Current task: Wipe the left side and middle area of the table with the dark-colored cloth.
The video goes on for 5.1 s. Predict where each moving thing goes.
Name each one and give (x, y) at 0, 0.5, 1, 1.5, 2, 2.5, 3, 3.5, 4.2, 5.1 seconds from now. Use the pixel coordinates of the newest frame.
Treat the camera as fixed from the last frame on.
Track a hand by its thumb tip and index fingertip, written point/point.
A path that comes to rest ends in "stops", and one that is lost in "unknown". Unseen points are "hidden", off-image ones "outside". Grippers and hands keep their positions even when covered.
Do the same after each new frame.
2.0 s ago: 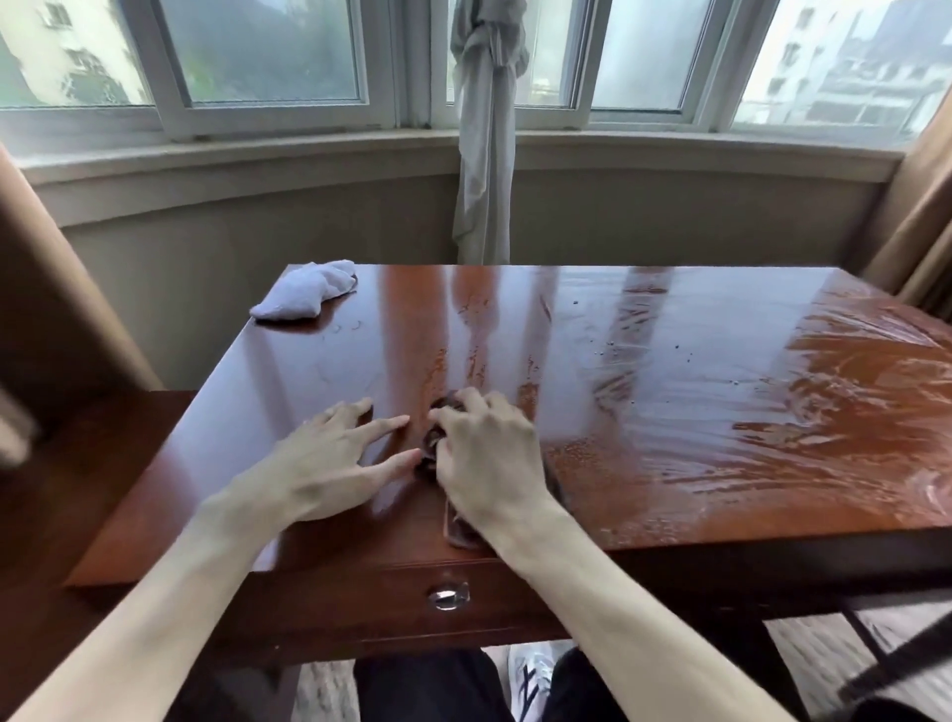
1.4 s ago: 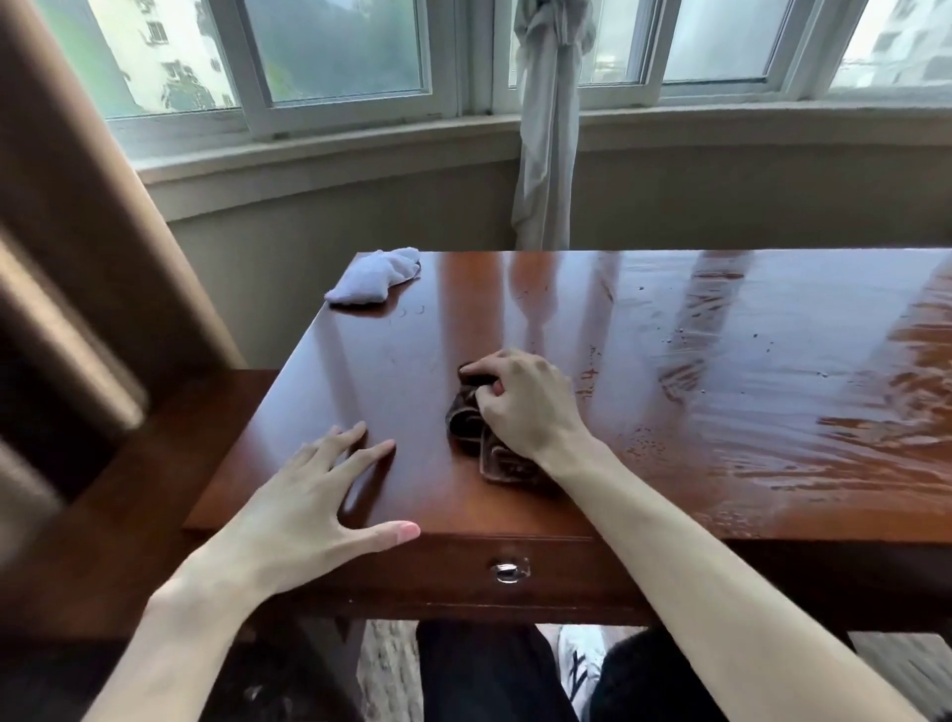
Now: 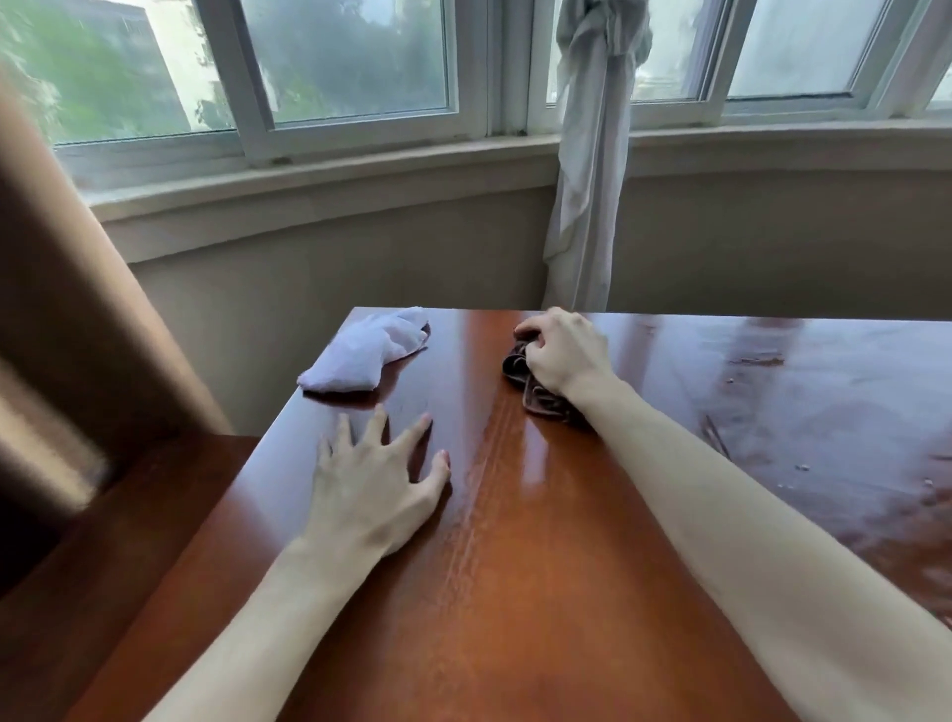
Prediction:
dark brown cloth: (541, 384) (554, 417) (601, 505) (595, 347) (654, 545) (593, 431) (541, 338) (652, 519) (633, 341) (664, 496)
left hand: (443, 453)/(427, 413) (441, 452)/(425, 412) (536, 439)/(519, 398) (512, 445)/(496, 395) (526, 444)/(508, 403) (526, 446)/(509, 407) (527, 442)/(514, 400) (529, 447)/(508, 410) (531, 443)/(511, 405) (585, 452)/(540, 395)
right hand: (538, 345)/(516, 334) (546, 372)/(527, 360) (589, 442)/(563, 407) (595, 306)/(583, 296) (615, 484)/(596, 436) (581, 389)/(565, 366) (539, 308)/(518, 300) (633, 466)/(602, 428) (640, 310)/(622, 299) (647, 444)/(613, 410)

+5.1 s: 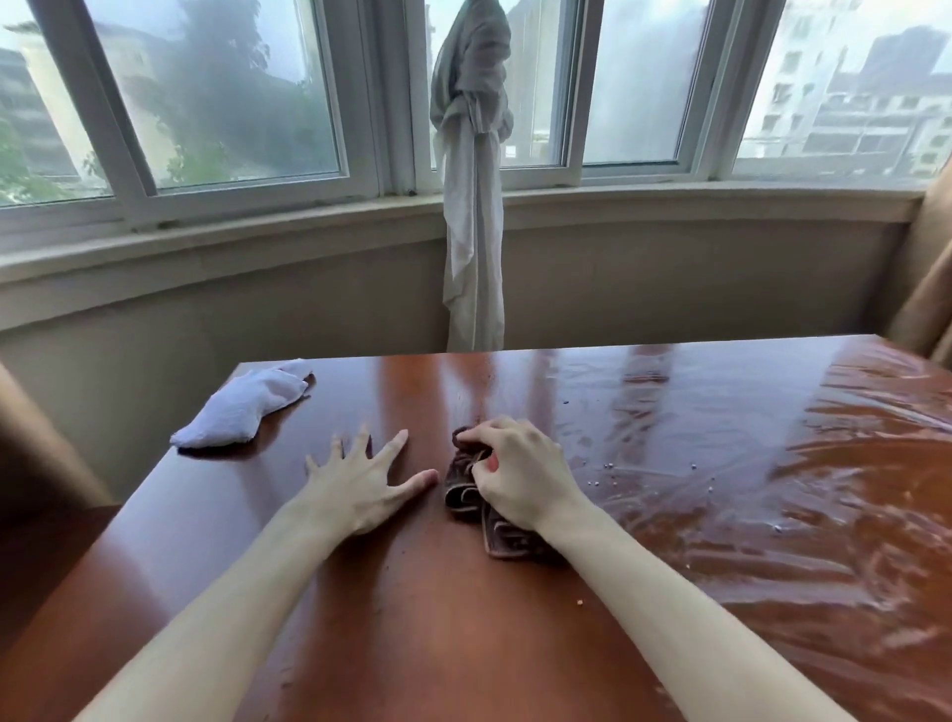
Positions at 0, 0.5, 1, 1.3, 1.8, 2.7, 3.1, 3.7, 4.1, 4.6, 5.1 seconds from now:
dark brown cloth: (500, 503) (503, 367) (504, 531) (508, 517) (503, 374) (553, 625) outside outside outside outside (604, 640)
left hand: (434, 474)/(405, 429) (435, 467)/(405, 422) (436, 473)/(408, 431) (432, 474)/(406, 435) (428, 470)/(409, 425) (401, 650)/(395, 576) (329, 684)/(337, 613) outside outside/(267, 709) outside/(459, 622) outside/(461, 620)
right hand: (482, 461)/(459, 436) (504, 341)/(495, 331) (491, 489)/(476, 457) (499, 471)/(481, 443) (501, 349)/(490, 342) (538, 571)/(528, 542) (397, 670)/(414, 611) outside/(385, 674) outside/(321, 678) (591, 700)/(550, 640) (587, 579)/(558, 528)

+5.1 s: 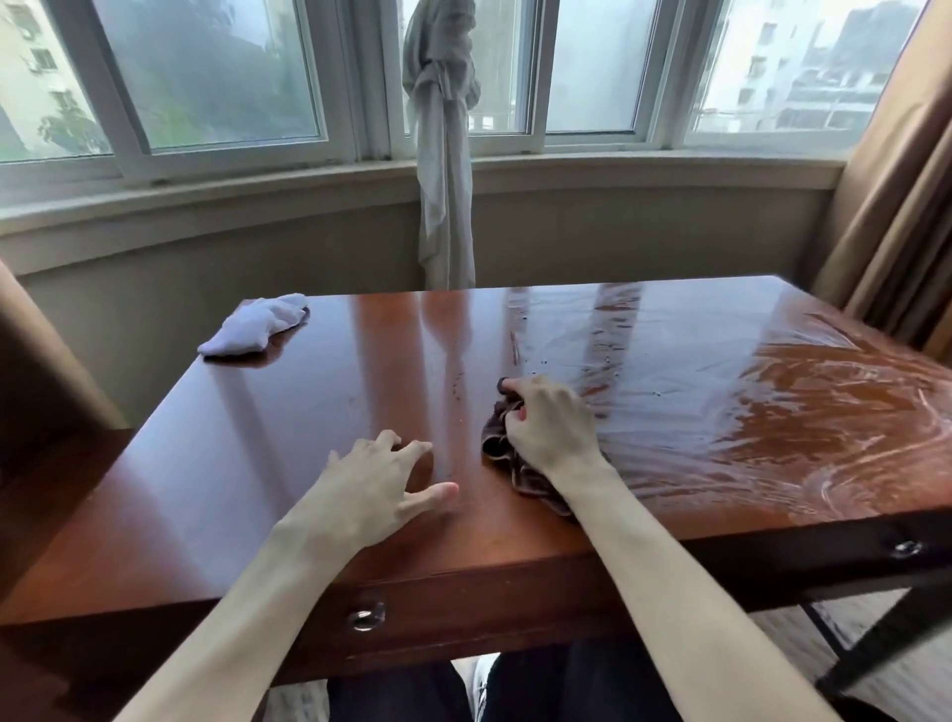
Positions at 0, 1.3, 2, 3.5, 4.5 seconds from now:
dark brown cloth: (528, 454) (504, 366) (479, 443) (518, 307) (506, 372)
left hand: (456, 484)/(430, 442) (440, 364)/(424, 343) (439, 367)/(423, 345) (437, 366)/(427, 339) (435, 367)/(422, 346)
right hand: (516, 414)/(499, 388) (496, 337)/(482, 325) (458, 410)/(436, 381) (506, 286)/(497, 274) (485, 346)/(470, 327)

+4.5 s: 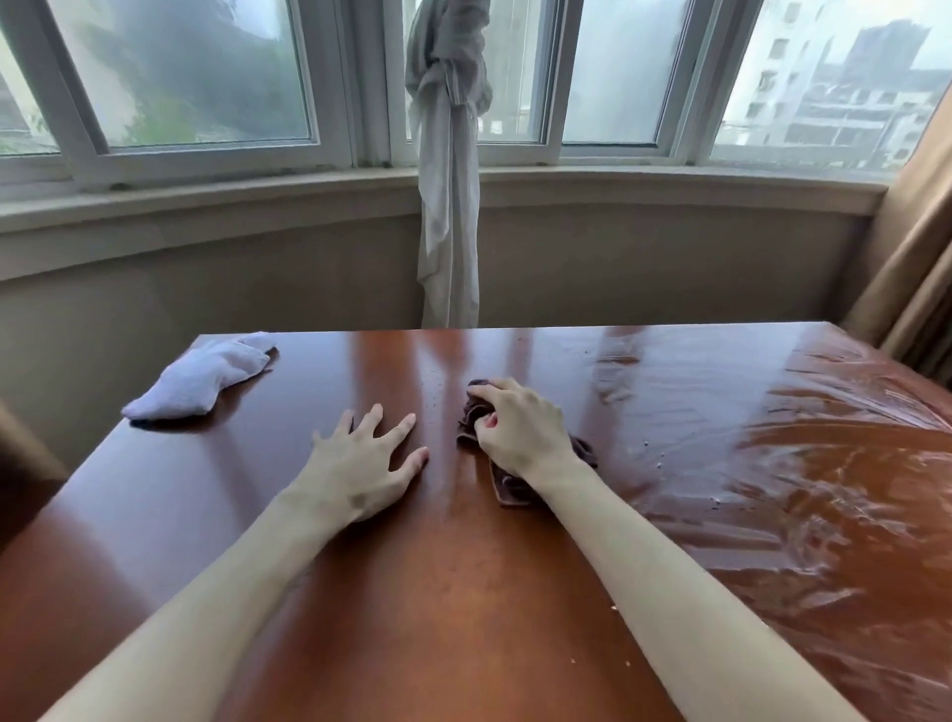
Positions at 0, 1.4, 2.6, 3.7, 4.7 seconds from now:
dark brown cloth: (515, 454) (506, 391) (622, 594) (617, 572) (557, 406)
left hand: (424, 450)/(410, 413) (428, 446)/(411, 410) (434, 589)/(427, 522) (495, 559)/(473, 504) (491, 405)/(476, 376)
right hand: (489, 420)/(471, 392) (486, 362)/(476, 344) (584, 537)/(573, 499) (581, 523)/(554, 472) (535, 374)/(528, 351)

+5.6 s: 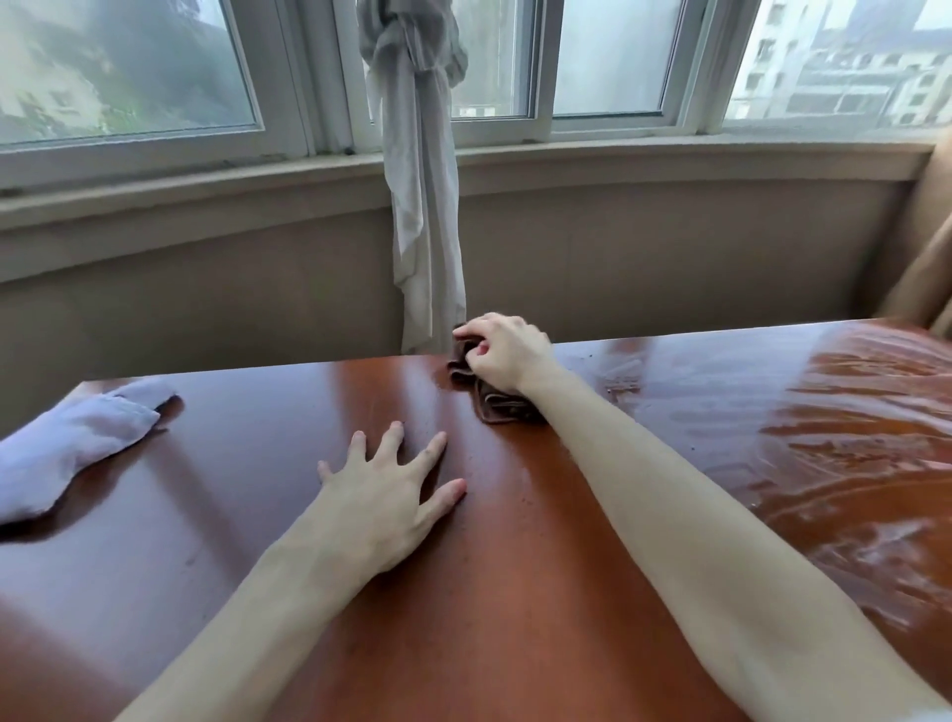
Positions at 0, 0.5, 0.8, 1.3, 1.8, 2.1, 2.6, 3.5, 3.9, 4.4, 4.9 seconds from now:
dark brown cloth: (495, 387) (618, 596) (615, 492) (593, 380) (628, 649) (587, 445) (570, 488) outside outside outside outside
left hand: (459, 482)/(442, 429) (462, 483)/(441, 435) (460, 484)/(439, 433) (457, 484)/(442, 427) (462, 480)/(439, 432) (461, 483)/(437, 431) (451, 482)/(443, 420) outside outside outside outside
right hand: (481, 354)/(455, 337) (575, 533)/(531, 484) (592, 449)/(555, 410) (582, 353)/(561, 333) (586, 574)/(541, 507) (567, 404)/(549, 379) (543, 437)/(530, 412) (754, 663)/(700, 581) outside/(753, 703) outside outside

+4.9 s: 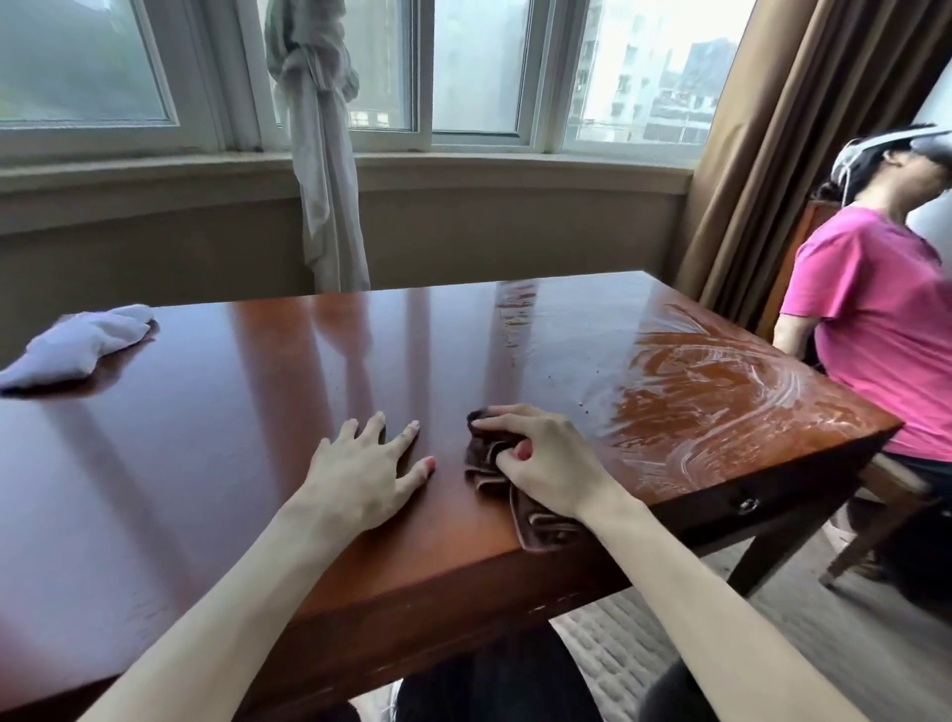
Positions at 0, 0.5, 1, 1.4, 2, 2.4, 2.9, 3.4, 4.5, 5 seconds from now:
dark brown cloth: (530, 488) (534, 422) (507, 346) (494, 305) (501, 392) (455, 317) (471, 319) (509, 396) (513, 369) (511, 354)
left hand: (431, 456)/(415, 414) (433, 431)/(418, 408) (439, 343)/(427, 323) stops
right hand: (506, 455)/(476, 423) (515, 392)/(497, 368) (497, 317)/(484, 305) (483, 283)/(473, 278) (479, 364)/(453, 346) (441, 292)/(428, 287) (460, 294)/(450, 289) (481, 366)/(467, 344) (497, 343)/(480, 329) (498, 325)/(483, 313)

